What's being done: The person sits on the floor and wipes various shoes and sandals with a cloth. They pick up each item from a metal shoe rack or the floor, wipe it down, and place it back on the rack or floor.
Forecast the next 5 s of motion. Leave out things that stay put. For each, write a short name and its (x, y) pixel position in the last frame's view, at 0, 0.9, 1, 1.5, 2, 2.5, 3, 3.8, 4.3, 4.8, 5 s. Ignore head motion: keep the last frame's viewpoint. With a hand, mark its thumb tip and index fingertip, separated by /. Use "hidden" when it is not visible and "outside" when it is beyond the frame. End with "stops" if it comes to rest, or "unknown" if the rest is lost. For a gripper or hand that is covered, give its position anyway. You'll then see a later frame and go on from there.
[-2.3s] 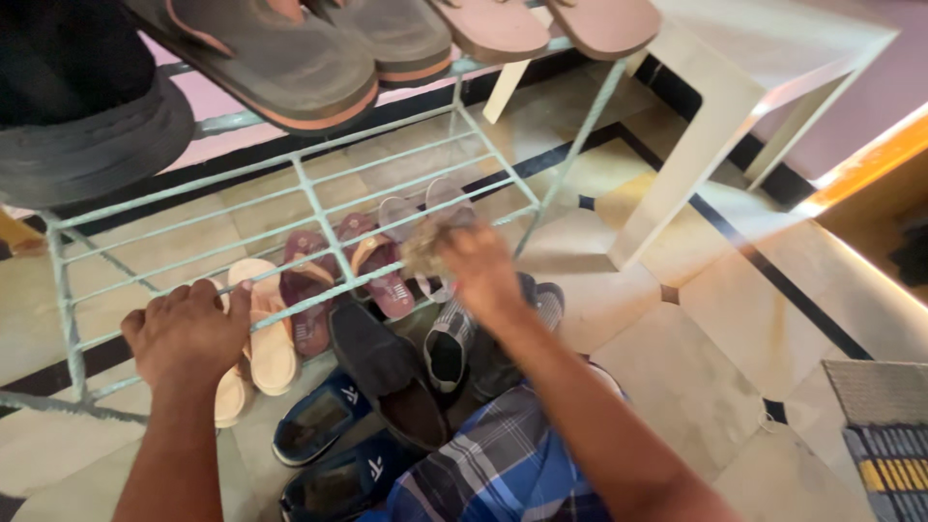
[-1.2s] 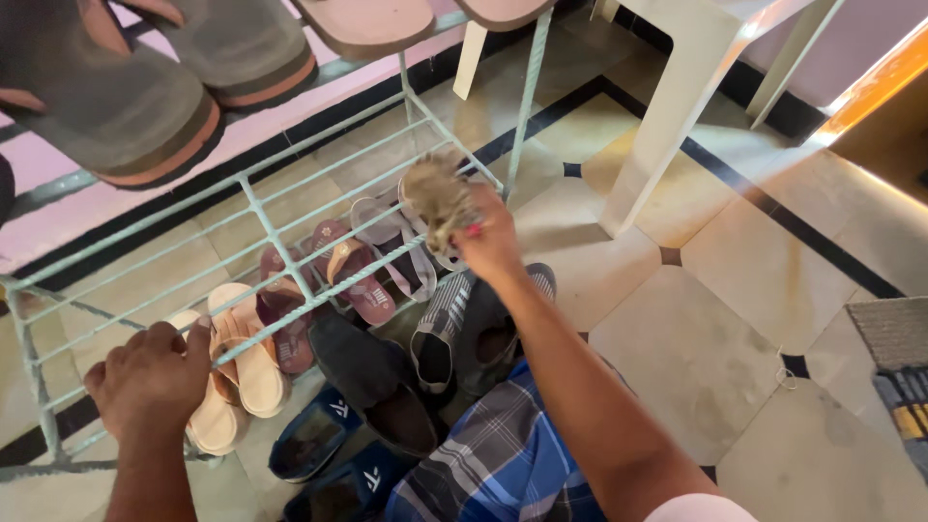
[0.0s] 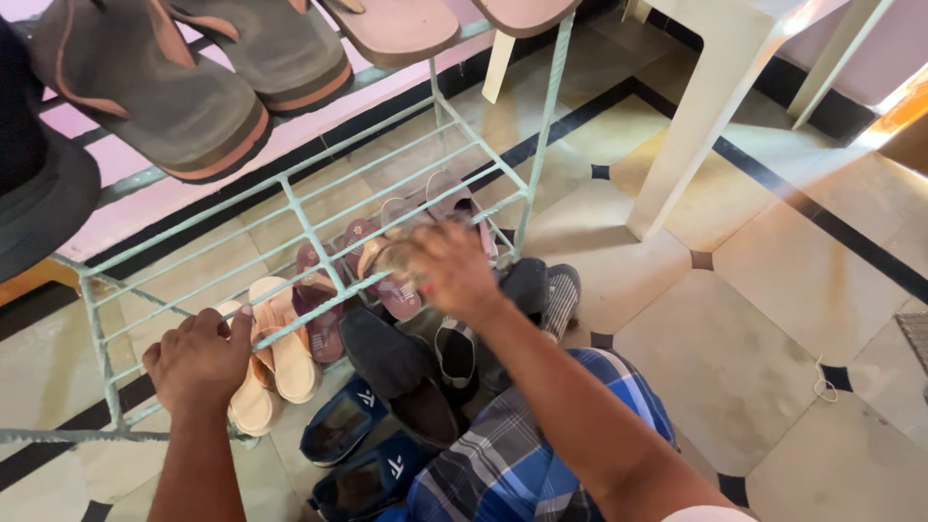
crumpled beige and pink cloth: (407, 257) (388, 262) (418, 255) (464, 224) (322, 292) (447, 239) (362, 290) (405, 228) (321, 262) (431, 195) (380, 227)
right hand: (421, 277)/(403, 257) (424, 289)/(392, 257) (437, 272)/(414, 243) (475, 259)/(449, 218) (360, 325)/(329, 280) (458, 254)/(448, 221) (391, 303)/(363, 267) (411, 250)/(404, 206) (339, 270)/(315, 240) (438, 207)/(440, 182) (397, 236)/(389, 206)

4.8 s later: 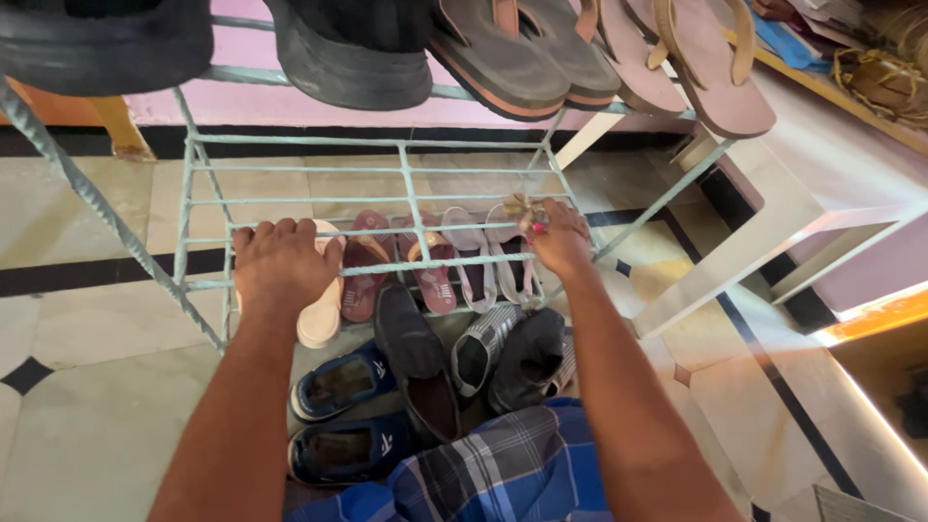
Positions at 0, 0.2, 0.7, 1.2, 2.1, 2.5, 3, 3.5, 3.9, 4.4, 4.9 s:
crumpled beige and pink cloth: (525, 216) (476, 222) (534, 216) (470, 232) (437, 235) (418, 252) (517, 263) (580, 254) (431, 282) (577, 259) (611, 254)
right hand: (527, 229)/(537, 209) (487, 236)/(492, 208) (538, 238)/(537, 217) (479, 248)/(479, 217) (442, 248)/(446, 219) (439, 272)/(429, 235) (520, 286)/(533, 251) (566, 270)/(597, 248) (438, 311)/(449, 272) (563, 271)/(596, 260) (601, 264)/(633, 243)

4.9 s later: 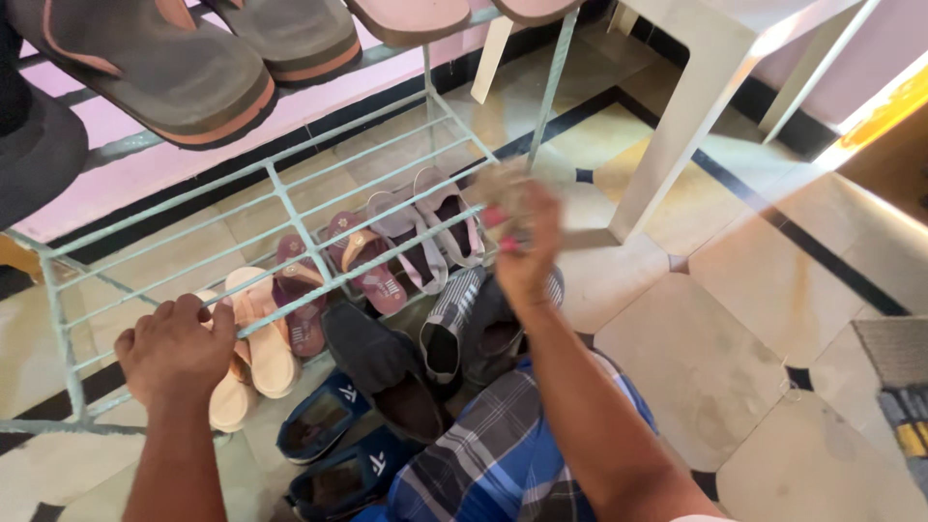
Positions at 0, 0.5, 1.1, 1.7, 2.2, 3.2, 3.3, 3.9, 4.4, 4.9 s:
crumpled beige and pink cloth: (502, 203) (531, 168) (297, 289) (356, 266) (168, 382) (170, 377) (174, 383) (235, 342) (167, 405) (327, 274)
left hand: (219, 304)/(201, 319) (221, 306)/(201, 322) (265, 316)/(236, 278) (207, 370)/(176, 340) (159, 403)/(107, 378) (156, 403)/(112, 382) (159, 404)/(113, 383) (154, 406)/(109, 380) (148, 407)/(98, 381) (168, 403)/(126, 374)
right hand: (499, 217)/(518, 183) (521, 184)/(530, 164) (329, 317)/(308, 290) (387, 280)/(352, 244) (197, 380)/(142, 360) (200, 373)/(150, 357) (211, 378)/(161, 361) (260, 346)/(218, 317) (169, 403)/(119, 381) (347, 289)/(321, 255)

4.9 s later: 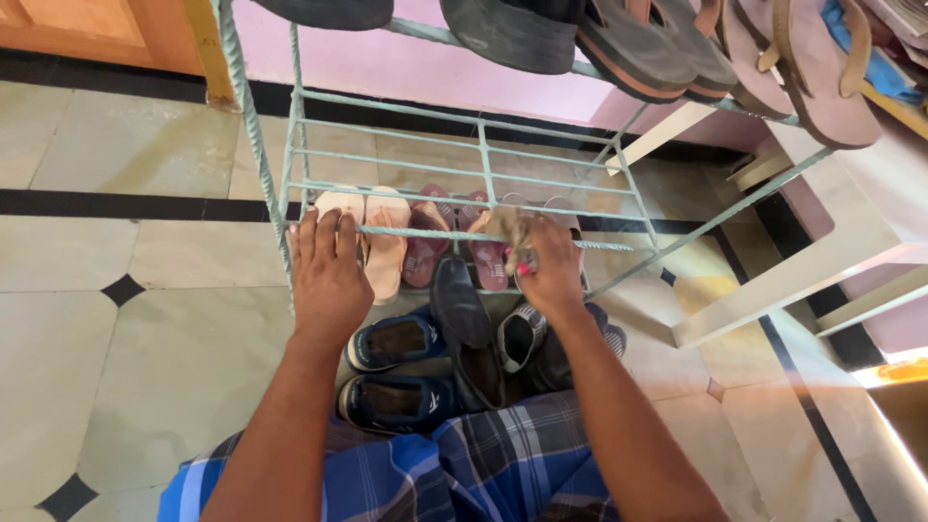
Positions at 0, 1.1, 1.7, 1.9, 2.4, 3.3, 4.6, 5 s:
crumpled beige and pink cloth: (510, 236) (312, 182) (469, 208) (485, 171) (309, 147) (490, 195) (510, 326) (544, 328)
black leather loafer: (465, 331) (465, 331) (465, 331) (465, 331) (465, 331) (465, 331) (465, 331) (520, 346)
left hand: (354, 256)/(349, 215) (385, 268)/(359, 213) (381, 267)/(359, 218) (384, 267)/(360, 221) (390, 262)/(368, 224) (382, 267)/(368, 219) (406, 289)/(384, 230) (446, 335)/(435, 324)
right hand: (514, 256)/(519, 220) (339, 200)/(323, 172) (482, 216)/(484, 186) (499, 189)/(499, 151) (337, 161)/(317, 135) (504, 221)/(490, 189) (499, 357)/(492, 307) (508, 344)/(524, 311)

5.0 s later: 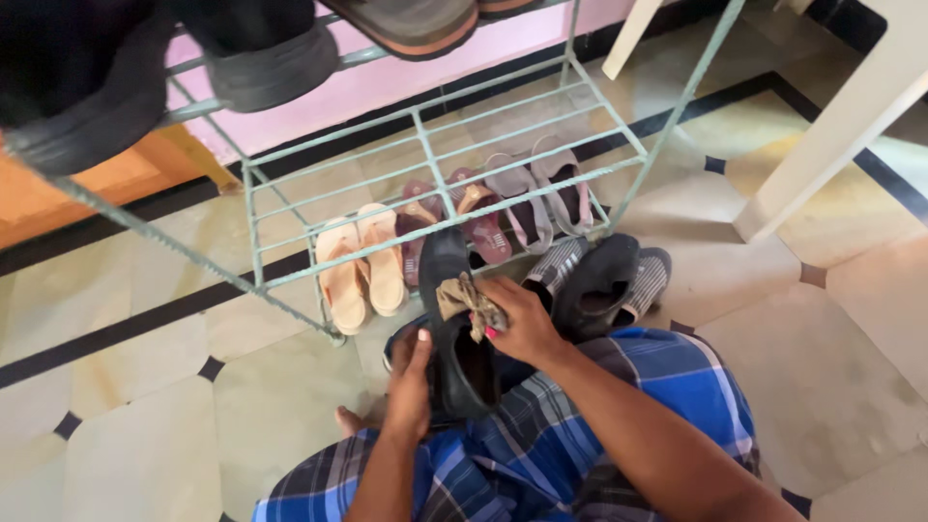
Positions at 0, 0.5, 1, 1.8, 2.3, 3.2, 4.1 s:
crumpled beige and pink cloth: (467, 303) (462, 317) (477, 368) (295, 212) (500, 250) (694, 328) (694, 328)
black leather loafer: (457, 326) (470, 393) (387, 343) (276, 206) (264, 213) stops
black leather loafer: (596, 286) (596, 286) (596, 286) (596, 286) (596, 286) (584, 283) (466, 335)
left hand: (420, 331)/(419, 321) (447, 356)/(459, 345) (348, 350)/(392, 313) (282, 329)/(303, 304) (298, 327)/(317, 310) (443, 335)/(455, 328) (378, 340)/(440, 314)
right hand: (475, 319)/(473, 285) (478, 339)/(471, 302) (470, 385)/(449, 323) (303, 220)/(314, 176) (507, 242)/(522, 201) (557, 342)/(569, 317) (457, 359)/(404, 321)

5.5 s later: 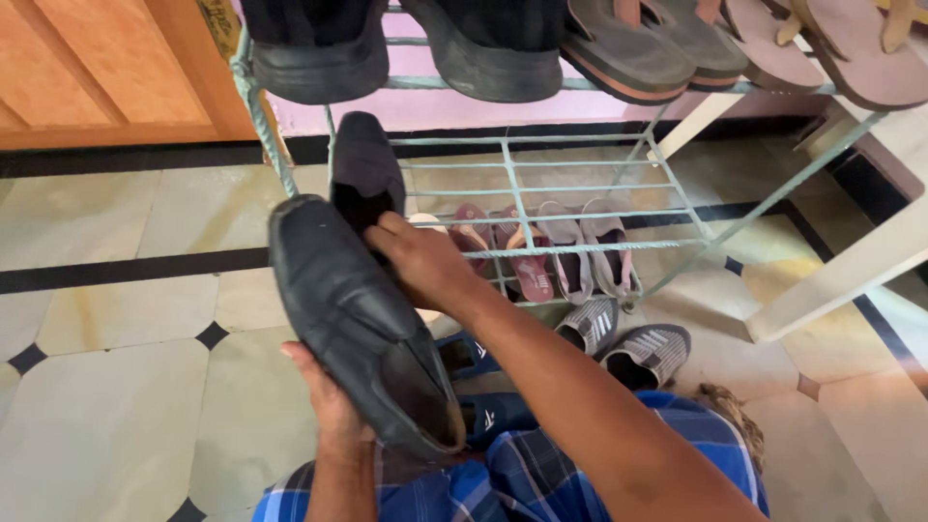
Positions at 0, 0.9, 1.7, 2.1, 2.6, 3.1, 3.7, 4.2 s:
black leather loafer: (367, 181) (486, 185) (458, 180) (420, 194) stops
black leather loafer: (362, 328) (393, 218) (348, 196) stops
grey striped slip-on sneaker: (586, 328) (586, 328) (586, 328) (586, 328) (586, 328) (628, 346) (771, 368) (517, 199)
left hand: (285, 346)/(341, 296) (319, 266)/(365, 243) (385, 279)/(342, 238) (389, 273)/(360, 236) (373, 280)/(345, 237) (447, 332)/(439, 313) (466, 348)/(460, 323) (459, 337)/(451, 311)
right hand: (384, 265)/(370, 235) (417, 309)/(429, 280) (452, 267)/(464, 231) (417, 279)/(417, 228) (581, 339)/(582, 322) (544, 375)/(547, 368) (603, 377)/(638, 367) (503, 246)/(515, 222)

